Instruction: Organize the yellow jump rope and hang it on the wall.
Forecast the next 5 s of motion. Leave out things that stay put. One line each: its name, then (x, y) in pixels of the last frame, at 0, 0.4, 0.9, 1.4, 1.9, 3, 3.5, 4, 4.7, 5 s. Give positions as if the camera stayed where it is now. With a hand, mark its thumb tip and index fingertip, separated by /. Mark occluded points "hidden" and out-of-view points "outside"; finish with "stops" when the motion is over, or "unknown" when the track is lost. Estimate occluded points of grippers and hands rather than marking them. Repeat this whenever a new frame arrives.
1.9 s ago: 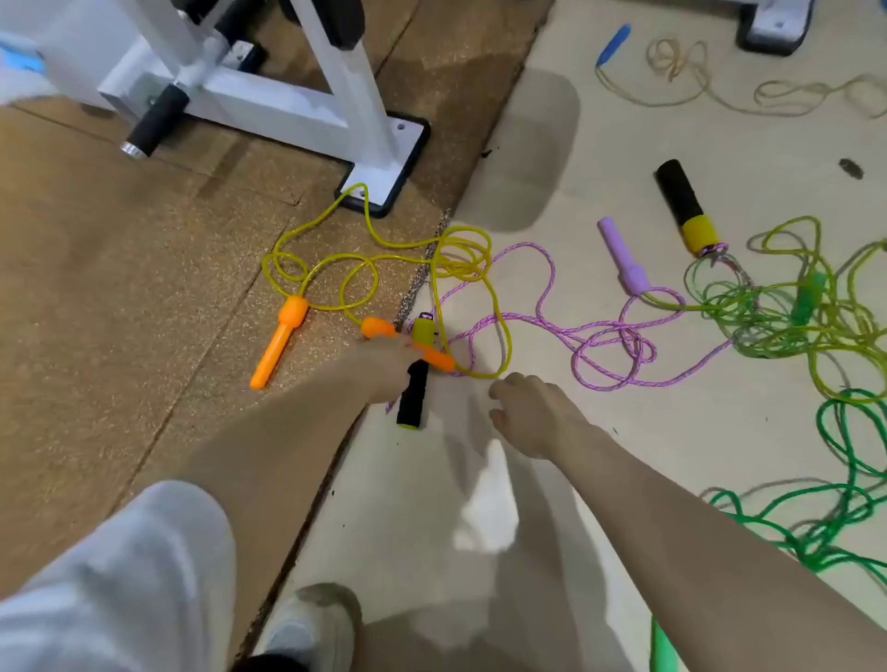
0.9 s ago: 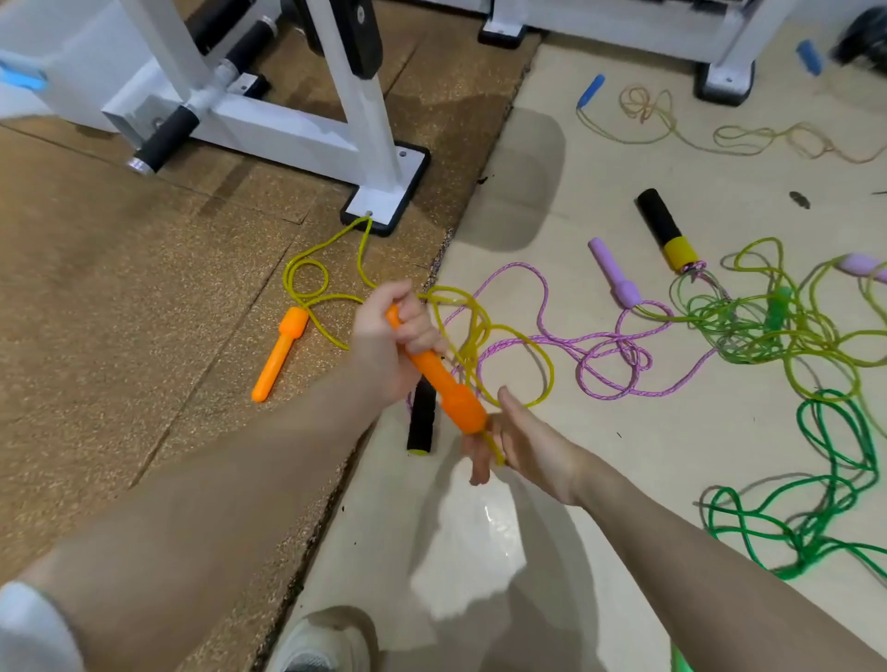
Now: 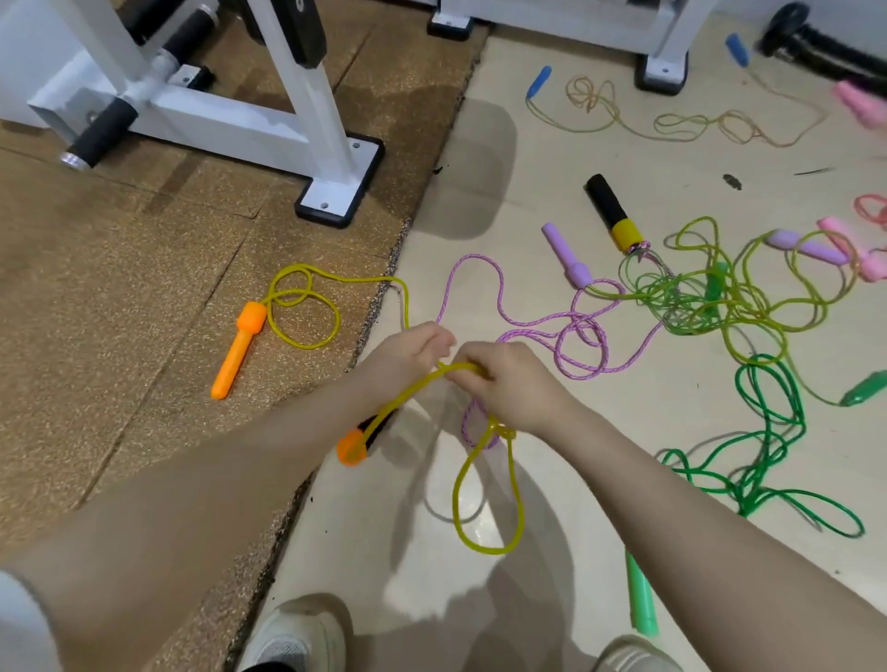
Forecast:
yellow jump rope with orange handles: (443, 381) (458, 409) (471, 398) (458, 403) (436, 370) (457, 360) (459, 370) (434, 393) (465, 341) (484, 329)
left hand: (443, 337)/(453, 349) (470, 297)/(471, 321) (488, 382)/(503, 382) (473, 347)/(472, 379) (387, 358)/(374, 374) (469, 353)/(474, 350) (451, 347)/(457, 344) (416, 330)/(421, 336) (502, 339)/(493, 349) (472, 315)/(471, 346)
right hand: (443, 366)/(459, 377) (487, 362)/(485, 388) (521, 299)/(511, 323) (481, 368)/(491, 369) (624, 268)/(625, 301) (478, 353)/(470, 339) (479, 379)/(473, 357) (573, 344)/(585, 325) (511, 340)/(501, 349) (566, 324)/(559, 337)

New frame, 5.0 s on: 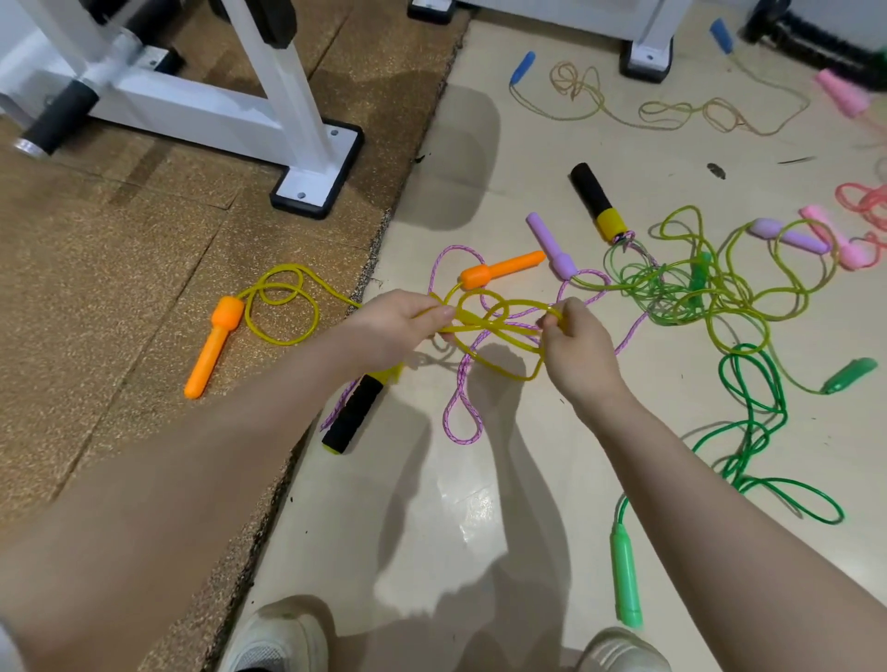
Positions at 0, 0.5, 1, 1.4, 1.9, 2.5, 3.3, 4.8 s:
yellow jump rope with orange handles: (464, 321) (465, 352) (466, 340) (452, 320) (456, 343) (449, 364) (423, 335) (447, 401)
left hand: (451, 307)/(450, 339) (449, 354)/(442, 359) (400, 351)/(406, 328) (351, 262)/(361, 297) (346, 314)/(347, 315) (349, 333)/(308, 308) (367, 247)/(413, 275) (257, 364)/(269, 283)
right hand: (547, 316)/(541, 329) (581, 279)/(589, 304) (635, 276)/(627, 296) (592, 342)/(628, 326) (622, 340)/(672, 368) (613, 373)/(623, 398) (538, 373)/(543, 355) (618, 347)/(628, 415)

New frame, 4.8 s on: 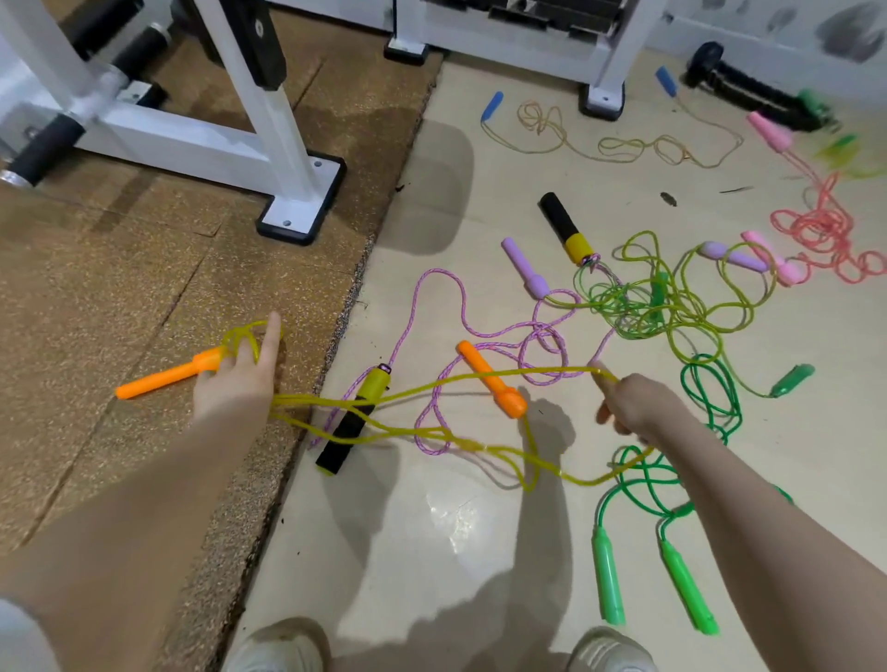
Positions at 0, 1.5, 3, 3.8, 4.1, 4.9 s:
yellow jump rope with orange handles: (437, 416) (411, 368) (432, 410) (418, 352) (419, 370) (429, 404)
left hand: (249, 387)/(262, 309) (404, 329)/(397, 350) (456, 374)/(452, 382) (250, 330)/(226, 309) (250, 348)/(267, 311) (458, 362)/(443, 344)
right hand: (591, 360)/(603, 422) (551, 345)/(567, 367) (496, 351)/(492, 343) (623, 314)/(642, 287) (647, 375)/(629, 381) (474, 365)/(472, 323)

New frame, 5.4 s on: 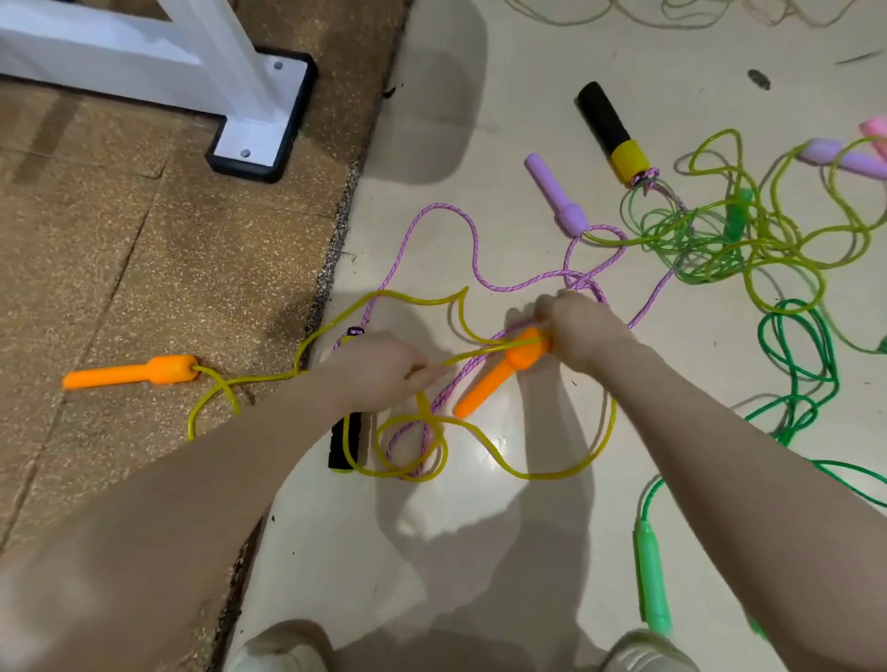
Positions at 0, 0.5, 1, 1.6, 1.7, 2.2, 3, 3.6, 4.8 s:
yellow jump rope with orange handles: (423, 395) (381, 386) (376, 383) (394, 330) (400, 332) (413, 307) (423, 360) (433, 326) (437, 384)
left hand: (445, 364)/(396, 381) (385, 344)/(345, 363) (337, 302)/(346, 338) (239, 223)/(258, 263) (238, 229)/(259, 267) (233, 218)/(255, 258) (302, 251)/(315, 291) (250, 274)/(269, 301) (353, 284)/(370, 314)
right hand: (538, 332)/(533, 317) (590, 331)/(597, 353) (529, 373)/(529, 332) (583, 340)/(589, 350) (609, 347)/(626, 353) (676, 291)/(679, 308) (499, 297)/(519, 299) (708, 282)/(668, 280) (437, 341)/(431, 315)

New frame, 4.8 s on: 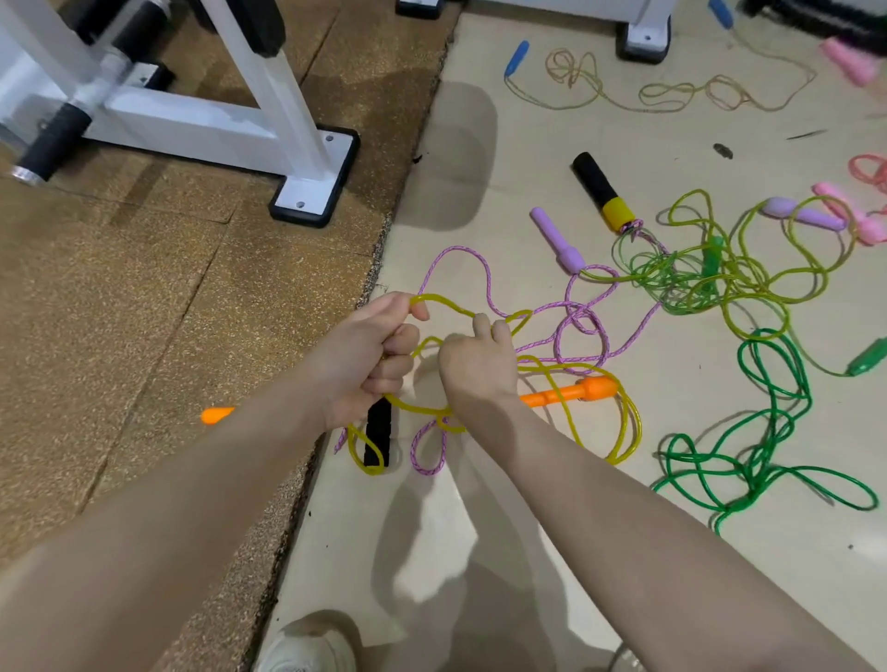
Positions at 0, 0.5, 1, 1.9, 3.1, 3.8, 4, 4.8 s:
yellow jump rope with orange handles: (464, 381) (486, 368) (489, 400) (450, 416) (465, 371) (437, 373) (409, 396) (411, 381)
left hand: (405, 295)/(420, 316) (345, 329)/(348, 333) (323, 290)/(341, 299) (276, 316)/(279, 323) (390, 390)/(389, 409) (418, 233)/(509, 289) (532, 398)/(533, 420) (313, 284)/(347, 233)
right hand: (462, 351)/(456, 331) (649, 329)/(656, 343) (649, 420)/(643, 431) (483, 374)/(476, 381) (564, 325)/(562, 341) (442, 278)/(448, 318) (522, 357)/(461, 329) (517, 297)/(511, 317)

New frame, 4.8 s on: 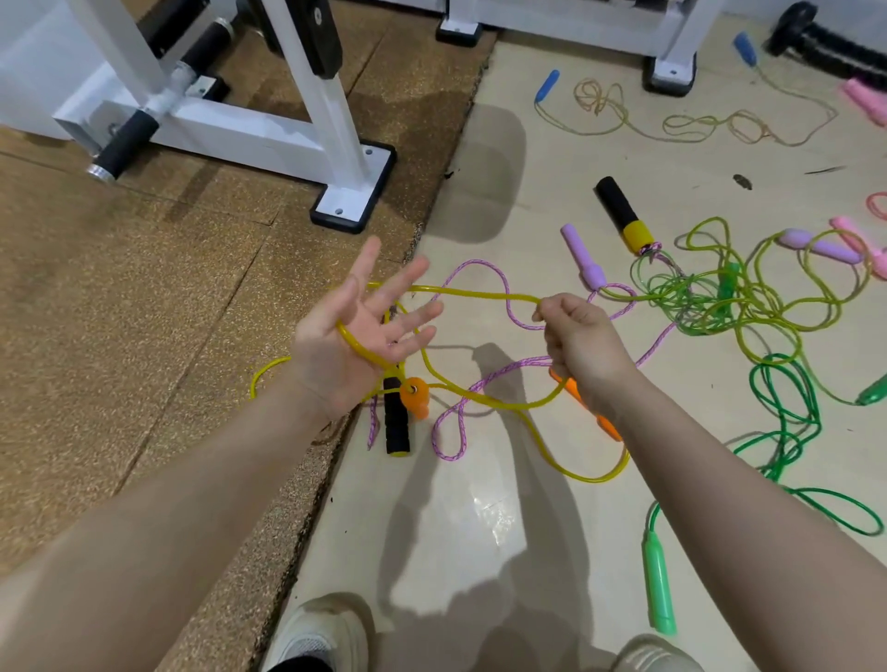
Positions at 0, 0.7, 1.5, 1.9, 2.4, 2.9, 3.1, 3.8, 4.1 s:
yellow jump rope with orange handles: (443, 374) (435, 381) (439, 394) (400, 401) (442, 409) (410, 422) (414, 443) (435, 398) (431, 397)
left hand: (376, 279)/(395, 239) (414, 292)/(432, 241) (446, 303)/(524, 357) (374, 286)/(376, 274) (429, 288)/(509, 375) (394, 256)/(414, 263) (383, 300)/(364, 290) (402, 231)/(454, 254) (388, 267)/(369, 255)
right hand: (542, 305)/(536, 323) (571, 346)/(579, 362) (490, 284)/(510, 322) (411, 483)/(381, 420) (483, 289)/(501, 303) (438, 451)/(438, 445) (428, 515)/(387, 452) (437, 362)/(439, 402) (433, 436)/(443, 427)

